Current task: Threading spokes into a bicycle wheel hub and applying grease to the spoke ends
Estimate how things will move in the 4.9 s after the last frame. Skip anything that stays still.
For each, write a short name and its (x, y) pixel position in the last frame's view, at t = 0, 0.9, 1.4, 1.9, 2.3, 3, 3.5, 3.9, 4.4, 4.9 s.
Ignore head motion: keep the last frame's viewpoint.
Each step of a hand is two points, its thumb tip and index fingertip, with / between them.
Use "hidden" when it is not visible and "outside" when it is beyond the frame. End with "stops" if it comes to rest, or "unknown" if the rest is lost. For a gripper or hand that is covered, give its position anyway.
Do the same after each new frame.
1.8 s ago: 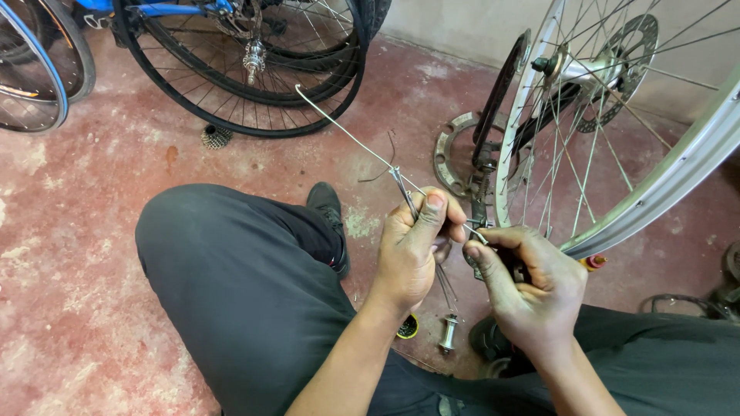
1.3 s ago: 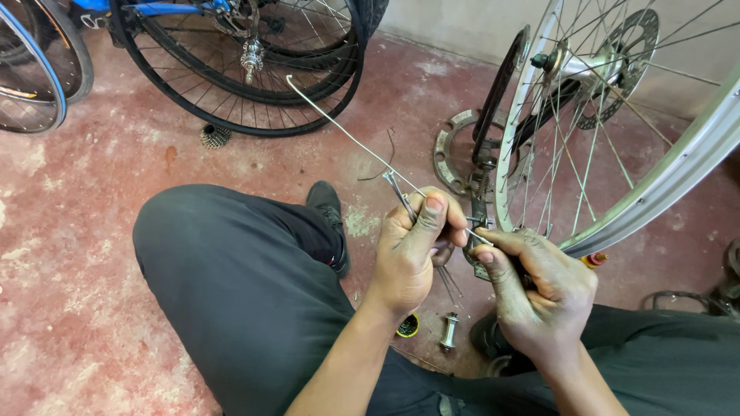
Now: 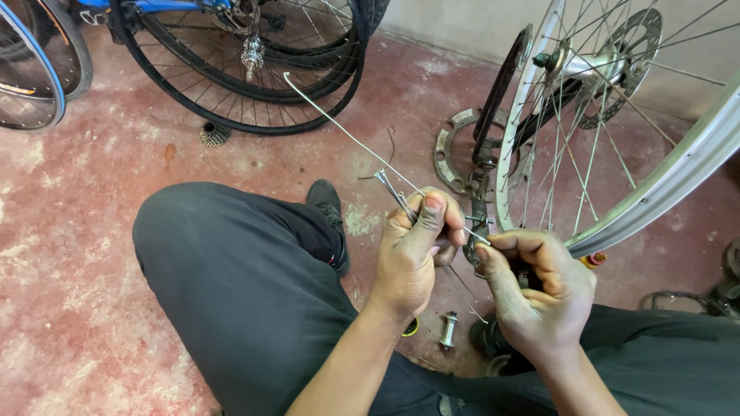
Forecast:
single silver spoke: (382, 159) (376, 149) (406, 151) (403, 158) (431, 171) (390, 157) (379, 153) (379, 154) (387, 144) (377, 178)
bunch of spokes with nipples: (425, 235) (431, 237) (400, 226) (420, 232) (443, 209) (427, 234) (425, 235) (423, 232) (422, 223) (355, 197)
left hand: (437, 199)/(453, 224) (446, 205)/(461, 231) (409, 186)/(435, 188) (443, 201)/(458, 207) (453, 199)/(449, 204) (456, 214)/(463, 217) (457, 216)/(457, 225) (451, 208)/(452, 218) (443, 193)/(448, 213) (345, 157)/(360, 148)
right hand: (485, 251)/(497, 246) (498, 248)/(483, 269) (501, 241)/(488, 252) (481, 251)/(486, 246) (504, 239)/(506, 237) (494, 248)/(481, 249) (472, 253)/(478, 252) (465, 246)/(474, 247) (473, 233)/(459, 246) (481, 227)/(471, 251)

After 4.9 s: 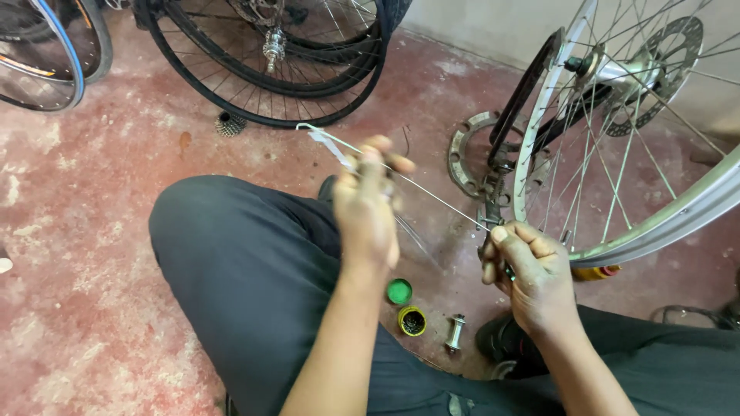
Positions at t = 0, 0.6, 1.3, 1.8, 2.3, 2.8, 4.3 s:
single silver spoke: (399, 176) (387, 190) (416, 164) (399, 155) (399, 165) (416, 169) (399, 154)
bunch of spokes with nipples: (376, 194) (358, 193) (439, 231) (437, 230) (433, 238) (440, 235) (426, 229)
left hand: (369, 153)/(384, 145) (296, 145)/(316, 137) (444, 187)/(465, 200) (435, 185)/(454, 202) (426, 186)/(449, 202) (448, 193)/(471, 207) (418, 176)/(450, 200)
right hand: (500, 232)/(488, 255) (497, 238)/(491, 275) (497, 241)/(498, 234) (495, 244)/(480, 253) (490, 250)/(497, 252) (508, 247)/(516, 234) (496, 261)/(496, 268)

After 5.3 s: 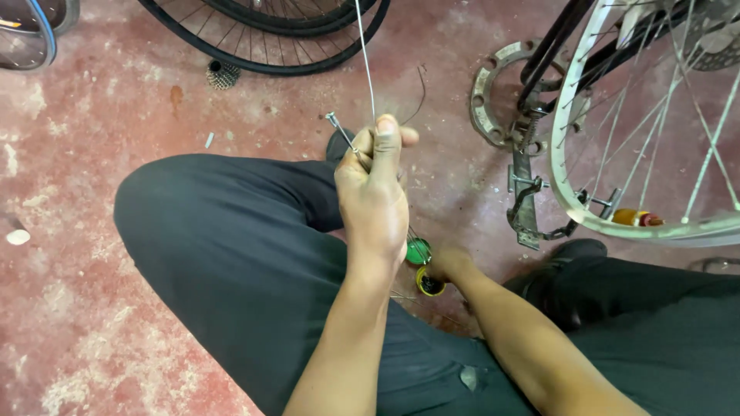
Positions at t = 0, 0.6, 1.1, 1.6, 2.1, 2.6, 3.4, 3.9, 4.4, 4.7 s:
single silver spoke: (372, 110) (369, 95) (468, 97) (535, 85) (513, 71) (499, 84) (483, 88) (483, 85) (495, 83) (482, 72)
bunch of spokes with nipples: (376, 183) (382, 180) (456, 226) (492, 242) (484, 232) (486, 236) (474, 209) (479, 216) (481, 217) (475, 210)
yellow jar of small parts: (430, 281) (427, 240) (521, 223) (515, 229) (503, 218) (497, 212) (499, 205) (500, 209) (509, 216) (497, 207)
left hand: (387, 124)/(415, 143) (385, 117)/(414, 134) (463, 147)/(496, 156) (463, 147)/(548, 188) (450, 144)/(531, 180) (444, 144)/(521, 172) (444, 143)/(511, 164) (443, 143)/(520, 168) (452, 147)/(527, 176) (440, 147)/(459, 164)
right hand: (425, 269)/(434, 261) (439, 234)/(441, 230) (560, 213)/(552, 186) (604, 252)/(607, 225) (553, 324)/(519, 277) (577, 291)/(568, 269) (500, 255)/(502, 219) (507, 283)/(531, 260) (487, 298)/(508, 256) (469, 281)/(549, 163)

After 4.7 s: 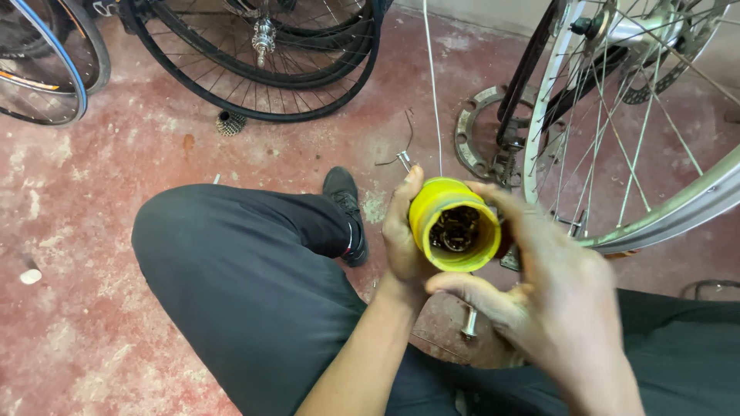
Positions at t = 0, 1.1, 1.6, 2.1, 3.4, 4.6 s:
single silver spoke: (436, 116) (396, 155) (381, 134) (388, 129) (369, 130) (378, 150)
bunch of spokes with nipples: (443, 231) (428, 260) (420, 238) (446, 244) (423, 234) (425, 234)
yellow jar of small parts: (454, 225) (443, 220) (442, 212) (453, 212) (467, 205) (467, 199)
left hand: (408, 179)/(425, 191) (404, 188)/(427, 187) (401, 177)/(428, 191) (414, 171)/(447, 179) (412, 169)/(447, 175) (420, 170)/(440, 179)
right hand: (433, 290)/(488, 184) (429, 253)/(461, 193) (424, 259)/(472, 186) (438, 263)/(484, 181) (428, 231)/(472, 179) (417, 224)/(465, 182)

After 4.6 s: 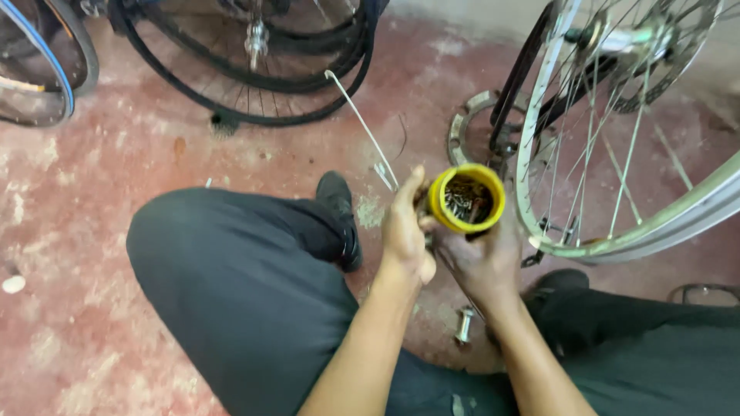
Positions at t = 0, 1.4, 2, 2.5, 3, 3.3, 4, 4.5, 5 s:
single silver spoke: (377, 148) (374, 113) (373, 120) (375, 124) (378, 131) (374, 127) (376, 121) (398, 119) (401, 130)
bunch of spokes with nipples: (423, 235) (435, 233) (436, 230) (439, 231) (441, 235) (449, 243) (440, 229) (446, 237) (451, 238)
yellow jar of small parts: (466, 200) (454, 226) (450, 224) (450, 224) (448, 225) (448, 223) (447, 220) (460, 226) (456, 224)
left hand: (419, 170)/(439, 180) (407, 173)/(467, 185) (407, 175)/(464, 185) (408, 174)/(464, 187) (407, 176)/(465, 190) (402, 171)/(465, 184) (404, 168)/(468, 182) (422, 173)/(479, 195) (423, 178)/(476, 195)
right hand: (416, 224)/(465, 183) (429, 327)/(457, 253) (427, 309)/(442, 252) (437, 293)/(440, 264) (438, 291)/(440, 263) (463, 299)/(471, 270) (446, 285)/(449, 255) (447, 278)/(449, 248) (452, 275)/(453, 256)

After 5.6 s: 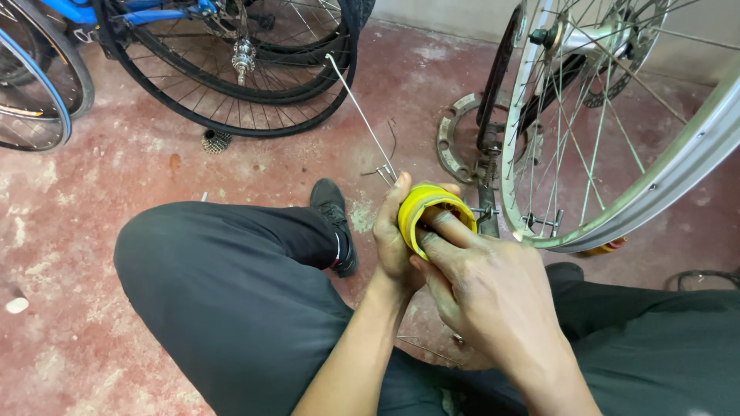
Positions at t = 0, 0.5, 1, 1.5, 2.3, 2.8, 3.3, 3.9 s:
single silver spoke: (372, 134) (367, 137) (363, 134) (350, 126) (365, 124) (381, 132) (362, 129) (369, 130)
left hand: (398, 178)/(453, 192) (392, 175)/(449, 186) (389, 176)/(450, 186) (389, 176)/(441, 179) (397, 175)/(456, 188) (408, 182)/(459, 195) (392, 177)/(450, 184) (398, 178)/(453, 186)
right hand: (425, 267)/(432, 257) (434, 273)/(424, 236) (435, 276)/(431, 248) (487, 265)/(475, 246) (431, 281)/(432, 254) (428, 274)/(436, 254) (452, 290)/(447, 239) (478, 245)/(482, 219)

